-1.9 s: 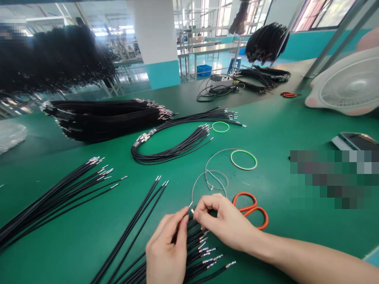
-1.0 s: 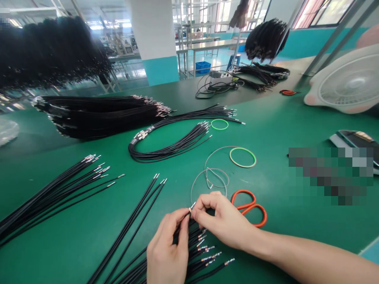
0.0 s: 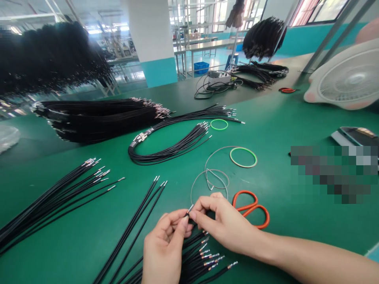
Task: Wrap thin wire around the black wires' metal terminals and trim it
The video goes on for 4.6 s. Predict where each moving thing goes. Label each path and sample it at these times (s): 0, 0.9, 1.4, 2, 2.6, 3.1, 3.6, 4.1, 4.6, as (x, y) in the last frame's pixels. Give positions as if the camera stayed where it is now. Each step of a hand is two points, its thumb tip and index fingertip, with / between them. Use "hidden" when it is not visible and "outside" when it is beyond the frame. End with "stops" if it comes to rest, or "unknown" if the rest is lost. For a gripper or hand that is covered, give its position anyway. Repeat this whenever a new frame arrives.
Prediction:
red-handled scissors: (248, 209) (248, 209) (248, 209) (248, 209) (248, 209) (248, 209) (250, 218) (266, 246) (270, 221)
black wire with metal terminal: (183, 219) (186, 217) (198, 234) (200, 237) (202, 237) (199, 233) (198, 231) (193, 220) (202, 236)
left hand: (187, 216)/(186, 210) (188, 218)/(183, 209) (188, 237)/(198, 235) (189, 241)/(202, 237) (196, 242)/(205, 241) (199, 229)/(204, 238) (207, 228)/(207, 229) (193, 216)/(195, 224) (194, 236)/(204, 236)
right hand: (193, 209)/(193, 223) (199, 208)/(186, 199) (198, 208)/(205, 236) (194, 228)/(205, 232) (197, 223)/(209, 235) (199, 223)/(203, 231) (254, 210)/(243, 207) (235, 217)/(233, 222) (197, 223)/(208, 238)

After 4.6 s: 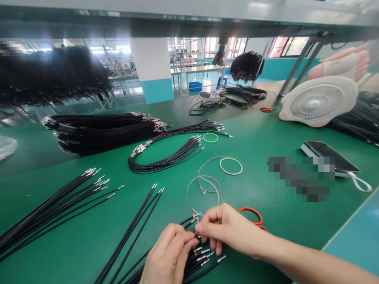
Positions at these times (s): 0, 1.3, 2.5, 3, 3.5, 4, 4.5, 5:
red-handled scissors: (251, 219) (251, 219) (249, 232) (237, 245) (234, 245) (233, 244) (231, 218) (249, 213)
black wire with metal terminal: (196, 238) (195, 238) (198, 241) (200, 246) (201, 246) (201, 246) (200, 246) (202, 251)
left hand: (189, 239)/(198, 238) (192, 241)/(202, 241) (205, 240)/(202, 241) (205, 246)/(205, 244) (205, 246)/(205, 245) (206, 244)/(204, 245) (202, 245)/(203, 250) (205, 248)/(203, 253)
right hand: (192, 224)/(202, 239) (197, 233)/(201, 237) (254, 231)/(231, 216) (229, 262)/(232, 237) (223, 258)/(230, 240) (225, 250)/(229, 236) (235, 223)/(231, 224) (208, 244)/(206, 250)

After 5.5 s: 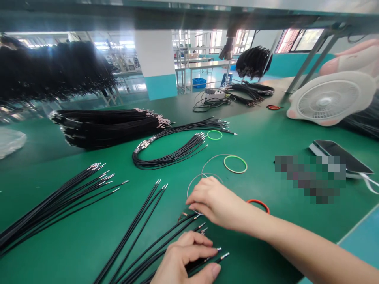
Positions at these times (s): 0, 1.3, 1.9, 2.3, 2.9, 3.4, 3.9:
left hand: (218, 265)/(225, 255) (176, 214)/(172, 209) (180, 219)/(175, 207) (177, 213)/(175, 209) (178, 219)/(182, 218) (182, 218)/(182, 226) (174, 215)/(171, 210)
right hand: (193, 203)/(189, 206) (191, 209)/(184, 207) (186, 212)/(184, 215) (186, 212)/(185, 215) (186, 212)/(187, 215) stops

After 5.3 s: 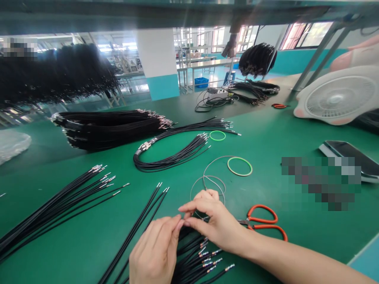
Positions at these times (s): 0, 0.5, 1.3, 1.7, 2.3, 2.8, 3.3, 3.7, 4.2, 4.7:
black wire with metal terminal: (139, 227) (152, 207) (178, 216) (176, 227) (177, 229) (179, 221) (177, 220) (177, 225) (179, 224) (187, 213)
left hand: (179, 227)/(182, 220) (154, 217)/(150, 218) (179, 219)/(183, 213) (182, 219)/(186, 224) (184, 221)/(186, 224) (184, 221)/(188, 213) (181, 218)/(180, 203) (182, 220)/(180, 213) (183, 222)/(188, 212) (181, 229)/(190, 212)
right hand: (184, 220)/(179, 213) (189, 206)/(189, 210) (189, 211)/(187, 216) (186, 216)/(185, 219) (189, 209)/(188, 210) (192, 198)/(192, 203) (188, 209)/(188, 214) (187, 208)/(188, 217) (188, 207)/(191, 217) (188, 210)/(192, 219)

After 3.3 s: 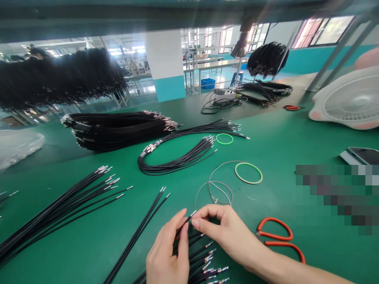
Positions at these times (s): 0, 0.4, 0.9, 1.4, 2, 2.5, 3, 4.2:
black wire with metal terminal: (181, 229) (181, 234) (183, 234) (191, 222) (184, 226) (184, 226) (185, 225) (198, 238)
left hand: (184, 225)/(184, 209) (185, 227)/(184, 220) (187, 230)/(192, 220) (185, 237)/(195, 220) (189, 223)/(186, 217) (189, 223)/(185, 220) (191, 222)/(186, 219) (188, 243)/(198, 240)
right hand: (192, 217)/(192, 223) (192, 217)/(192, 225) (193, 215)/(195, 225) (192, 218)/(196, 228) (191, 220)/(191, 228) (191, 221)/(192, 231) (193, 220)/(193, 227) (192, 226)/(202, 237)

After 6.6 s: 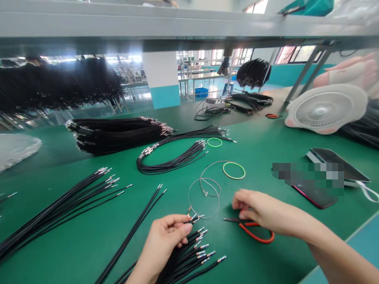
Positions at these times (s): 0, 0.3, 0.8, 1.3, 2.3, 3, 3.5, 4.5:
red-handled scissors: (252, 228) (252, 230) (230, 230) (228, 232) (234, 229) (251, 221) stops
black wire with metal terminal: (191, 222) (191, 223) (196, 231) (198, 234) (197, 233) (198, 237) hidden hidden
black wire with metal terminal: (131, 236) (131, 236) (131, 236) (131, 236) (131, 236) (131, 236) (131, 236) (169, 219)
left hand: (194, 221)/(192, 218) (197, 223)/(194, 221) (202, 233)/(199, 231) (201, 234)/(201, 233) (199, 233)/(199, 234) (201, 238)/(201, 240) (207, 248)/(211, 240) (175, 210)/(172, 205)
right hand: (242, 211)/(234, 210) (251, 221)/(240, 218) (225, 244)/(223, 226) (217, 247)/(222, 226) (239, 225)/(229, 220) (203, 233)/(200, 236) (195, 212)/(192, 214) (188, 213)/(184, 202)

